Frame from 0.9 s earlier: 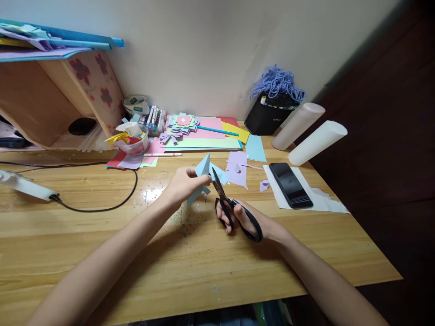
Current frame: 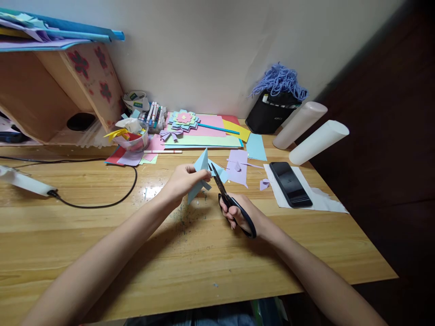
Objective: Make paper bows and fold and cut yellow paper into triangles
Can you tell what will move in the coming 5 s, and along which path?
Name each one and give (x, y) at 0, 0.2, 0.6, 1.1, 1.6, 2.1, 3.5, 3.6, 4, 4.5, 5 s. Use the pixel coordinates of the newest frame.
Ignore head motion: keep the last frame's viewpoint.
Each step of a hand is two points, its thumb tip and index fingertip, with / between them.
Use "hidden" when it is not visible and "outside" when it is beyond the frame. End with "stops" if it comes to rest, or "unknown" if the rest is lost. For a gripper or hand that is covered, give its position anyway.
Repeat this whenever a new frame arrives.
black-handled scissors: (226, 198) (226, 198) (229, 196) (250, 175) (253, 175) (268, 172) (234, 204) (234, 203) (235, 205) (245, 180) (238, 180)
light blue folded paper bow: (200, 174) (200, 174) (195, 170) (212, 184) (214, 185) (208, 173) (189, 191) (189, 191) (188, 192) (192, 189) (210, 182)
left hand: (210, 174)/(209, 179) (210, 175)/(209, 179) (207, 167)/(206, 174) (224, 187)/(222, 191) (226, 189)/(223, 194) (222, 175)/(217, 179) (208, 185)/(204, 193) (208, 186)/(204, 195) (206, 187)/(202, 196) (207, 183)/(206, 190) (224, 183)/(222, 188)
right hand: (233, 210)/(225, 211) (230, 211)/(226, 211) (241, 201)/(224, 207) (226, 186)/(236, 183) (228, 188)/(240, 184) (241, 175)/(257, 180) (251, 209)/(245, 223) (249, 210)/(245, 222) (245, 212)/(245, 220) (241, 186)/(243, 193) (215, 197)/(224, 194)

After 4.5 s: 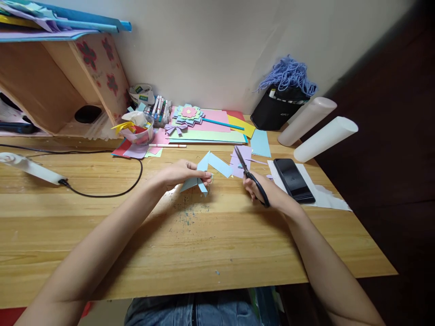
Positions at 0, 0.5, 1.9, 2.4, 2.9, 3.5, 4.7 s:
black-handled scissors: (249, 175) (242, 175) (247, 171) (249, 171) (248, 169) (262, 165) (231, 190)
light blue folded paper bow: (196, 181) (214, 175) (211, 176) (210, 175) (212, 163) (222, 174) (208, 161)
left hand: (212, 176)/(210, 183) (228, 177)/(226, 182) (223, 181)/(218, 186) (225, 179)/(221, 186) (221, 172)/(219, 171) (219, 166)/(224, 171) (220, 166)/(214, 170)
right hand: (244, 180)/(246, 187) (219, 190)/(228, 188) (225, 181)/(233, 181) (227, 179)/(233, 179) (243, 167)/(235, 177) (236, 173)/(247, 172) (234, 194)/(223, 203)

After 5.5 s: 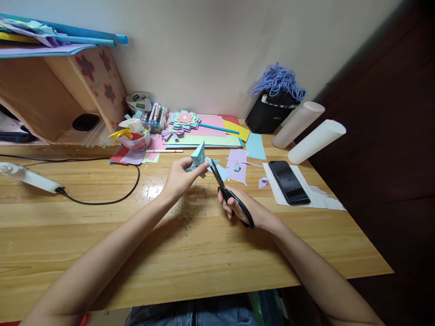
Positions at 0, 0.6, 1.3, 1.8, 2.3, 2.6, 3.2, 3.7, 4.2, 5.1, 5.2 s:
black-handled scissors: (226, 193) (238, 178) (242, 174) (229, 195) (229, 193) (228, 193) (226, 193) (231, 184) (246, 174) (226, 194) (226, 194)
light blue folded paper bow: (200, 160) (216, 194) (208, 175) (200, 167) (202, 170) (202, 170) (200, 168) (197, 170) (217, 183) (199, 161) (203, 164)
left hand: (209, 165)/(206, 170) (211, 189)/(224, 188) (218, 175)/(212, 182) (210, 167)/(207, 169) (213, 170)/(210, 173) (214, 171)/(210, 174) (211, 168)/(208, 170) (206, 171)/(208, 168) (205, 171)/(214, 156) (205, 168)/(204, 171) (208, 172)/(207, 175)
right hand: (230, 199)/(221, 204) (225, 184)/(225, 187) (230, 174)/(226, 182) (237, 198)/(223, 211) (241, 196)/(222, 209) (240, 195)/(223, 210) (224, 201)/(223, 205) (246, 179)/(222, 197) (230, 181)/(233, 185) (233, 197)/(218, 209) (233, 197)/(218, 209)

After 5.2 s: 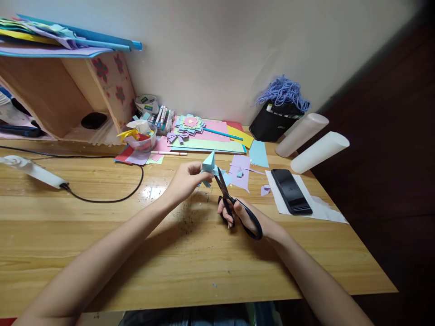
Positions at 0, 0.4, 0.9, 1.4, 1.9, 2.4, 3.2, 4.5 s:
black-handled scissors: (230, 199) (230, 200) (228, 200) (227, 199) (255, 176) (242, 180) (245, 179) (249, 177)
light blue folded paper bow: (209, 168) (210, 171) (208, 171) (208, 170) (214, 177) (215, 184) (211, 180) (222, 187)
left hand: (213, 176)/(212, 179) (215, 180)/(215, 182) (216, 178)/(214, 181) (215, 177)/(212, 180) (222, 183)/(218, 188) (225, 188)/(221, 193) (220, 182)/(218, 189) (206, 184)/(213, 175)
right hand: (237, 203)/(221, 214) (238, 203)/(222, 214) (233, 207)/(224, 214) (230, 207)/(223, 212) (233, 181)/(236, 184) (226, 190)/(232, 188) (225, 185)/(235, 185) (233, 184)/(237, 186)

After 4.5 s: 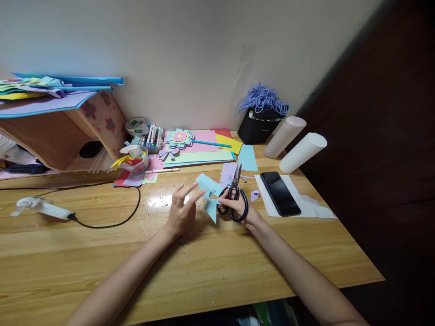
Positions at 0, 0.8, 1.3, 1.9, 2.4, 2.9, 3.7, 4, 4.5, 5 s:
light blue folded paper bow: (210, 203) (170, 201) (174, 203) (181, 195) stops
left hand: (196, 202)/(201, 192) (170, 201)/(175, 211) (174, 202)/(177, 212) (179, 195)/(182, 197) (183, 194)/(181, 200) (184, 194)/(183, 192) (185, 194)/(184, 189) stops
right hand: (219, 199)/(224, 199) (231, 191)/(234, 187) (174, 198)/(174, 197) (186, 194)/(190, 189) (193, 209)/(182, 207) (189, 210)/(183, 200) (186, 204)/(188, 204) (187, 203)/(190, 204) (187, 204)/(191, 207) (188, 200)/(195, 200)

